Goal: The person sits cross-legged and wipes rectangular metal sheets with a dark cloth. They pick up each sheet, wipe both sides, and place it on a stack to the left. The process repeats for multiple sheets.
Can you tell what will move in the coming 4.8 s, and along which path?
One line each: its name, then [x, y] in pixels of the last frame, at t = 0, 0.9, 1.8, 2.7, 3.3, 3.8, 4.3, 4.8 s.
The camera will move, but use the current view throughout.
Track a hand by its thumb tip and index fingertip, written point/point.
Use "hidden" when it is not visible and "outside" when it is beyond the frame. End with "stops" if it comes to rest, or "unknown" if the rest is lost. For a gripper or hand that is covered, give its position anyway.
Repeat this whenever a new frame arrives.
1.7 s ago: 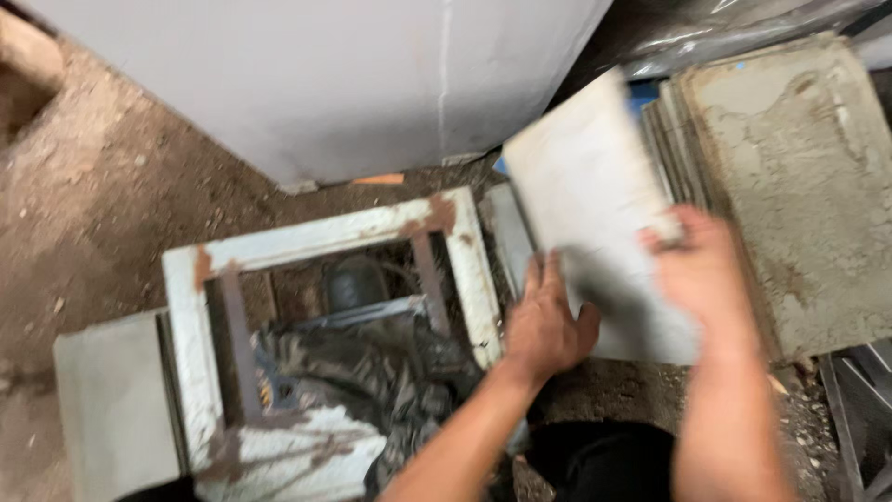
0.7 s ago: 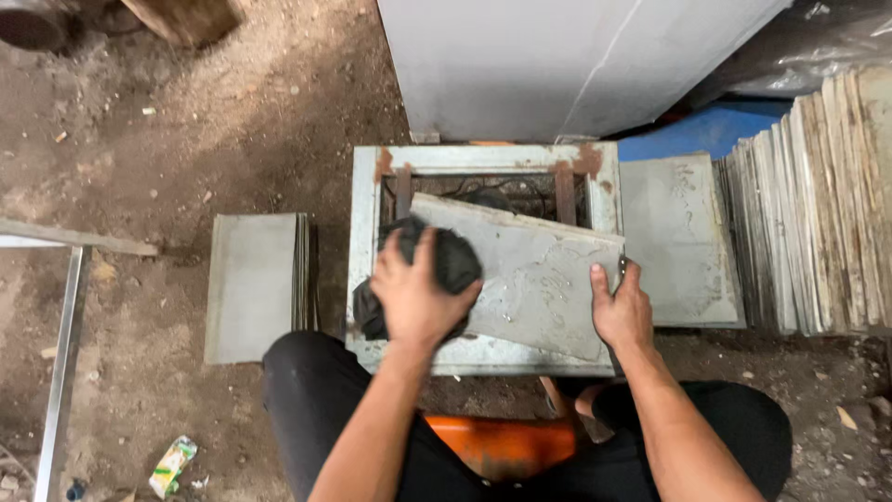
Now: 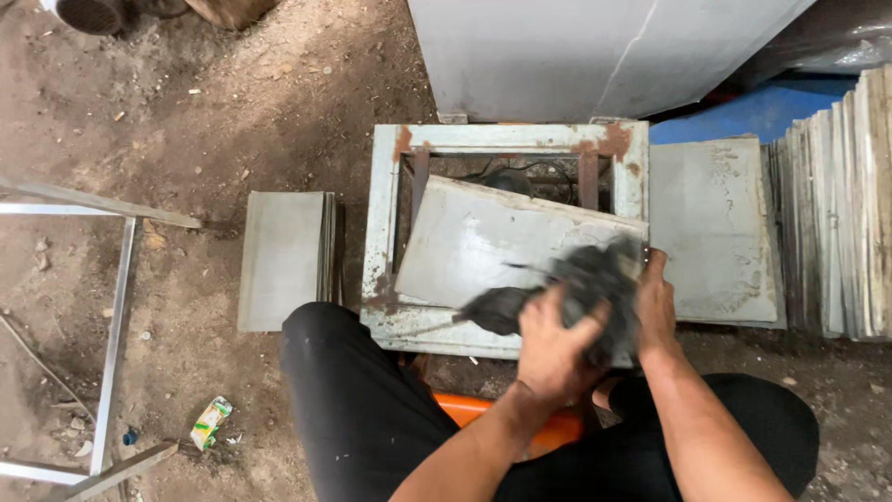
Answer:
rectangular gray metal sheet: [519, 259] [538, 258] [540, 265] [541, 266] [541, 266] [588, 270] stops
dark cloth: [578, 296] [450, 220] [550, 222] [535, 295] [294, 231] [364, 275] [414, 296] [414, 299]
left hand: [583, 347]/[597, 301] [496, 229]/[464, 201] [554, 251]/[544, 210] [544, 319]/[546, 305] [297, 265]/[256, 242] [344, 280]/[342, 241] [507, 367]/[515, 354] [499, 362]/[507, 343]
right hand: [616, 255]/[645, 249] [607, 291]/[652, 262] [611, 291]/[655, 262] [615, 290]/[658, 253] [442, 239]/[473, 195] [525, 315]/[524, 264] [561, 264]/[597, 227] [558, 264]/[590, 226]

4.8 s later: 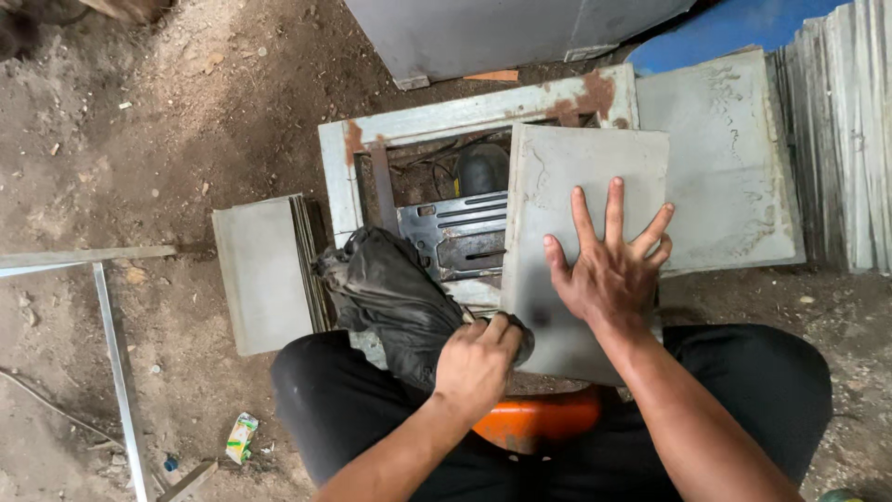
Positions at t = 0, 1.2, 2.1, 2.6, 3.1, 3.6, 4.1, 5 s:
dark cloth: [404, 307] [390, 297] [398, 270] [340, 300] [461, 292] [461, 293] [443, 295] [383, 241]
left hand: [504, 356]/[510, 337] [485, 355]/[495, 334] [506, 262]/[517, 248] [345, 280]/[314, 225] [583, 333]/[556, 290] [558, 320]/[551, 311] [533, 315]/[533, 304] [432, 218]/[402, 215]
right hand: [550, 243]/[580, 194] [537, 233]/[578, 181] [538, 231]/[573, 176] [621, 223]/[705, 177] [654, 258]/[676, 263] [657, 251]/[681, 269] [657, 255]/[679, 272] [658, 248]/[686, 260]

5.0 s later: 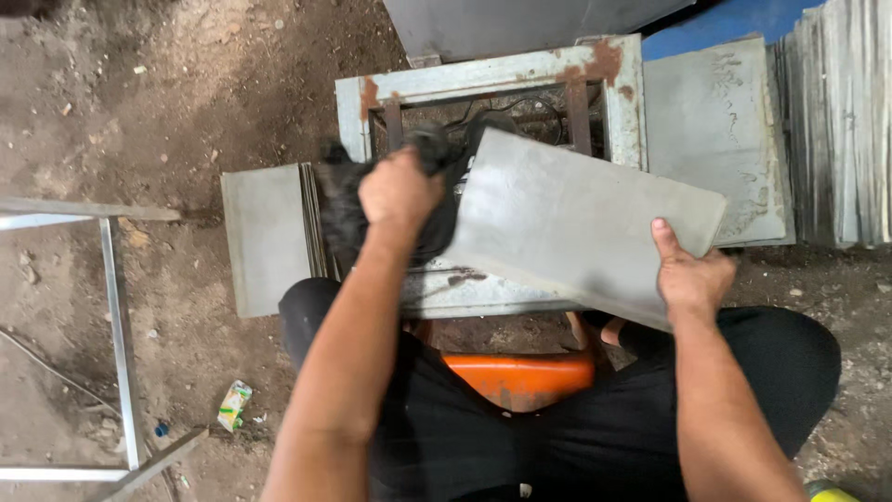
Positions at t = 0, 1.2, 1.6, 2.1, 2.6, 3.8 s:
rectangular gray metal sheet: [585, 227] [604, 244] [605, 239] [582, 203] [523, 212] [515, 204]
dark cloth: [390, 202] [427, 271] [434, 267] [287, 248] [331, 198] [517, 263]
left hand: [439, 182]/[409, 179] [527, 287]/[533, 249] [559, 298]/[547, 250] [234, 206]/[231, 214] [261, 130]/[252, 136] [510, 276]/[499, 254]
right hand: [656, 220]/[682, 236] [556, 217]/[591, 174] [557, 214]/[599, 171] [678, 215]/[700, 185] [549, 249]/[567, 225] [601, 207]/[619, 165]

